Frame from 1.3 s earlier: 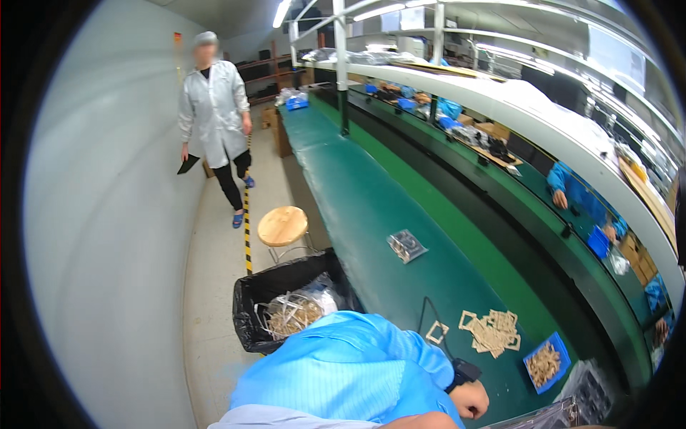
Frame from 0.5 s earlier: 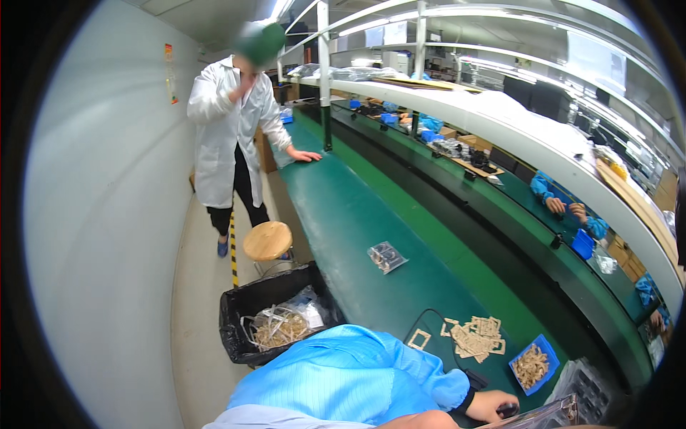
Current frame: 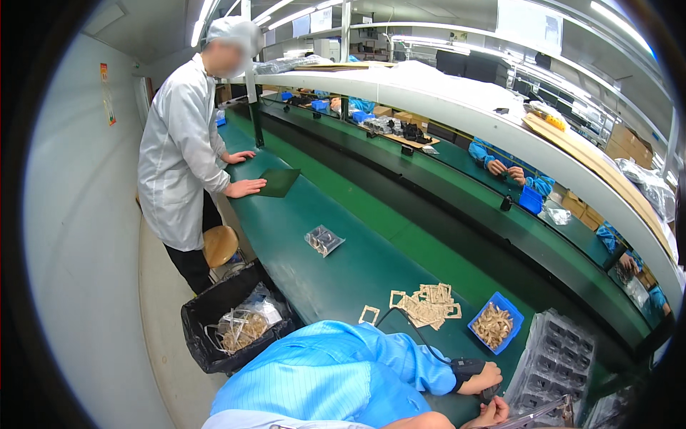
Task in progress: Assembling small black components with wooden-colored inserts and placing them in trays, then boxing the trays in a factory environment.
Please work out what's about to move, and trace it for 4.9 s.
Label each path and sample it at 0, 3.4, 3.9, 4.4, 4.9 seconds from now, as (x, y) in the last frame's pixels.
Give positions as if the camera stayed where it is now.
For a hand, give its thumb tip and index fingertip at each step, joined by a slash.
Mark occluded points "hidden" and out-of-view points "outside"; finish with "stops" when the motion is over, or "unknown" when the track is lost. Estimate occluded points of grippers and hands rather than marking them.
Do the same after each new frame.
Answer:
right hand: (488, 404)/(493, 400) (595, 373)/(599, 361) (592, 377)/(599, 359) unknown

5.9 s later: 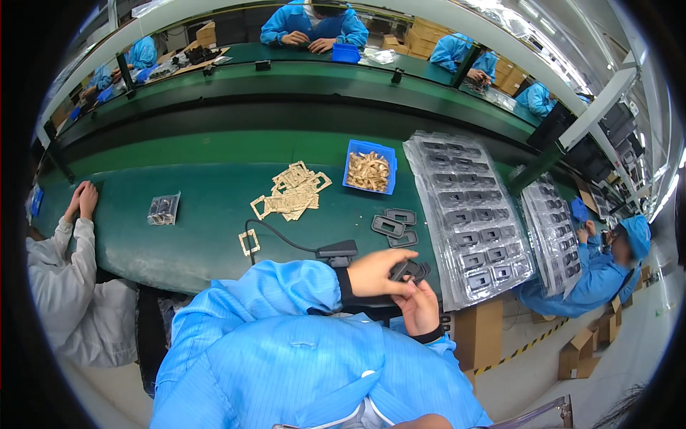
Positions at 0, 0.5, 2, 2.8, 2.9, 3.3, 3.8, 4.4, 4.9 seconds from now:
stack of black plastic frames: (408, 271) (374, 238) hidden hidden hidden (367, 225) stops
tan-backed adhesive gasket: hidden hidden (315, 240) (370, 224) (374, 227) (369, 223) (382, 201) (374, 208) (369, 204)
left hand: (409, 290)/(416, 255) (373, 256)/(378, 222) (306, 234)/(306, 227) (360, 224)/(364, 211) (363, 225)/(368, 213) (370, 211)/(367, 207) (352, 172)/(354, 168) (365, 212)/(370, 205) (363, 200)/(363, 199)
right hand: (411, 283)/(408, 277) (396, 257)/(379, 249) (334, 235)/(331, 226) (373, 216)/(373, 215) (378, 216)/(377, 216) (373, 214)/(372, 215) (392, 203)/(388, 204) (383, 202)/(377, 203) (374, 210)/(376, 201)

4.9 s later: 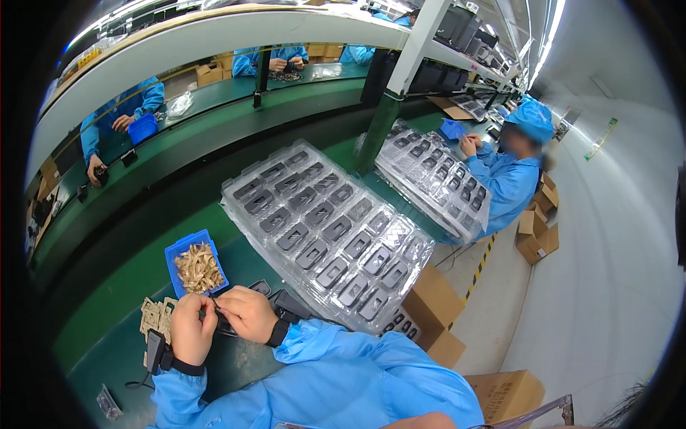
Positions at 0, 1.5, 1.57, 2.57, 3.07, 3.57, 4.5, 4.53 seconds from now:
tan-backed adhesive gasket: (215, 308) (253, 354) (253, 354) (255, 323) (250, 353) (233, 370) (227, 367) (227, 366)
black plastic frame: hidden hidden hidden (227, 323) (227, 373) (225, 375) (229, 370) (229, 369)
left hand: (207, 308)/(207, 308) (238, 353)/(235, 353) (237, 352)/(234, 352) (222, 337)/(221, 328) (238, 386)/(214, 364) (230, 388)/(210, 368) (234, 392)/(232, 383) (236, 392)/(234, 384)
right hand: (224, 309)/(219, 301) (273, 367)/(260, 344) (272, 365)/(259, 342) (257, 330)/(254, 316) (267, 355)/(259, 342) (241, 372)/(229, 363) (242, 370)/(227, 359) (242, 368)/(228, 358)

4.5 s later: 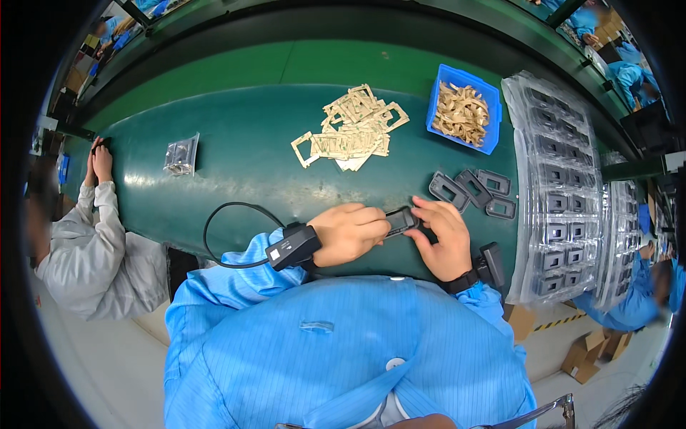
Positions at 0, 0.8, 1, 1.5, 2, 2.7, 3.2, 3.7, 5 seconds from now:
tan-backed adhesive gasket: (401, 219) (396, 214) (400, 212) (489, 165) (495, 149) (494, 144) (490, 148) (493, 147) hidden
black plastic frame: (400, 222) (395, 220) (397, 218) (489, 169) (495, 149) (494, 144) (490, 148) (493, 147) (487, 169)
left hand: (378, 247)/(388, 239) (388, 205)/(396, 197) (393, 201)/(402, 189) (484, 158)/(483, 152) (491, 135)/(491, 128) (486, 130)/(489, 123) (486, 132)/(486, 128) (451, 97)/(457, 94) (494, 170)/(485, 161)
right hand: (412, 232)/(415, 213) (404, 210)/(411, 214) (410, 209)/(414, 203) (506, 163)/(508, 143) (496, 162)/(502, 154) (482, 165)/(498, 150) (478, 172)/(494, 156) (500, 159)/(501, 145) (499, 163)/(489, 161)

